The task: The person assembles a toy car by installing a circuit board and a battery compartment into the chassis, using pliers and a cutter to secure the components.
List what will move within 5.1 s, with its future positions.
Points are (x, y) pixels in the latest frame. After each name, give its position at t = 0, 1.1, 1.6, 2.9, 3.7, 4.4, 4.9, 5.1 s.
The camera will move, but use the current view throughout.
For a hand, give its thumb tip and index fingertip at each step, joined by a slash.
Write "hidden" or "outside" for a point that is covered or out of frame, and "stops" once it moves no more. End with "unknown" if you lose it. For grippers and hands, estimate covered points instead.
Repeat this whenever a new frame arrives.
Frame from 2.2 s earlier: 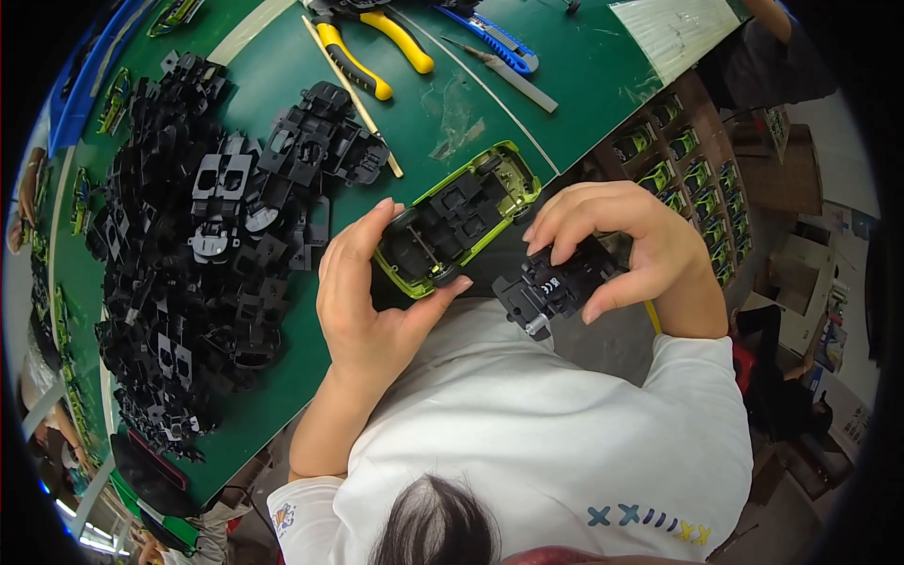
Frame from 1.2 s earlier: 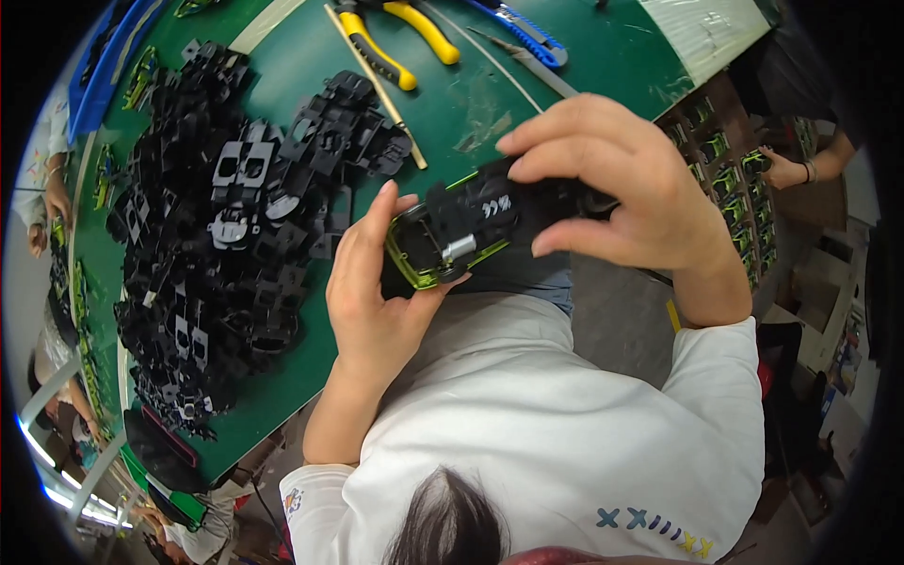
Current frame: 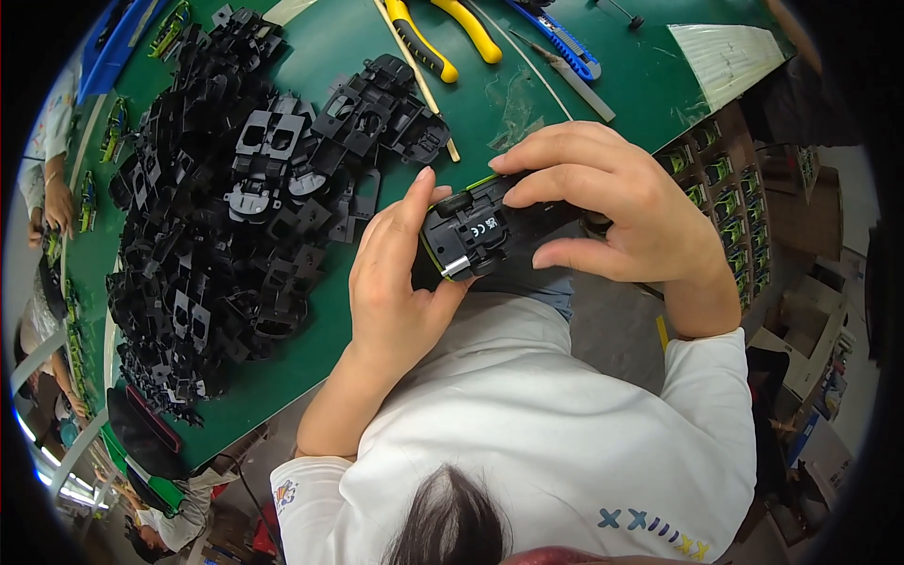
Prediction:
lime green toy car body: (501, 216) (508, 211) (502, 217) (505, 279) (501, 292) (479, 266) (455, 242) (446, 230)
black toy car chassis plate: (514, 215) (511, 208) (504, 216) (507, 280) (504, 294) (479, 267) (455, 243) (446, 232)
left hand: (470, 259)/(431, 166) (467, 270)/(419, 181) (442, 257)/(426, 181) (507, 296)/(493, 255) (500, 308)/(492, 263) (484, 281)/(482, 245) (455, 244)/(459, 216) (441, 223)/(446, 204)
right hand: (543, 250)/(523, 199) (581, 220)/(571, 149) (552, 211)/(564, 140) (520, 226)/(508, 192) (514, 249)/(496, 224) (595, 209)/(555, 155) (661, 347)/(549, 166) (657, 405)/(531, 303)

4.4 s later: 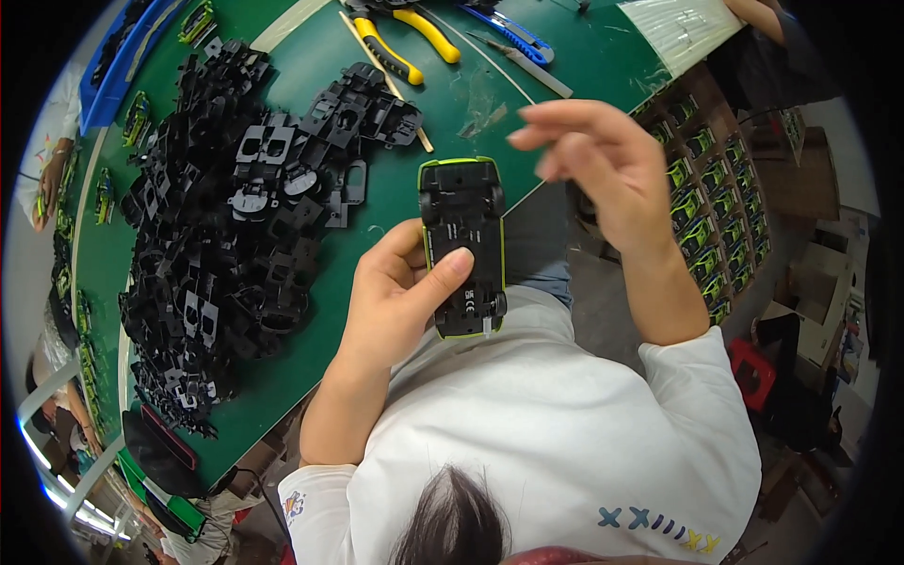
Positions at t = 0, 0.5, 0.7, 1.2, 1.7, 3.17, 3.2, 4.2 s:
lime green toy car body: (463, 246) (438, 225) (429, 216) (423, 213) (385, 232) (378, 220) stops
black toy car chassis plate: (463, 247) (438, 226) (429, 217) (423, 214) (387, 233) (378, 220) stops
left hand: (468, 257)/(466, 228) (437, 225)/(440, 202) (422, 207)/(427, 193) (413, 212)/(416, 191) (406, 221)/(385, 185) (392, 223)/(396, 178) stops
right hand: (553, 167)/(515, 130) (635, 277)/(508, 139) (651, 348)/(514, 271) (535, 316)/(524, 228) (449, 274)/(469, 181) (588, 326)/(503, 166) (623, 328)/(508, 175) (587, 261)/(501, 154)

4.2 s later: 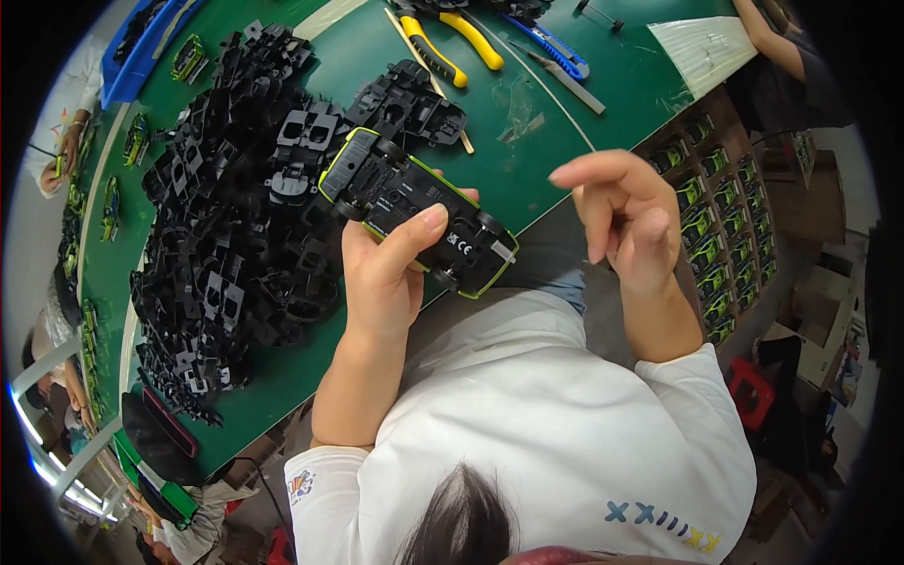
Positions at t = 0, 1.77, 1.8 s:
lime green toy car body: (417, 213) (450, 229) (449, 229)
black toy car chassis plate: (417, 213) (450, 229) (449, 229)
left hand: (433, 214)/(438, 174) (485, 253)/(480, 203) (484, 251)/(480, 204)
right hand: (624, 261)/(542, 160) (646, 326)/(541, 163) (665, 321)/(544, 173)

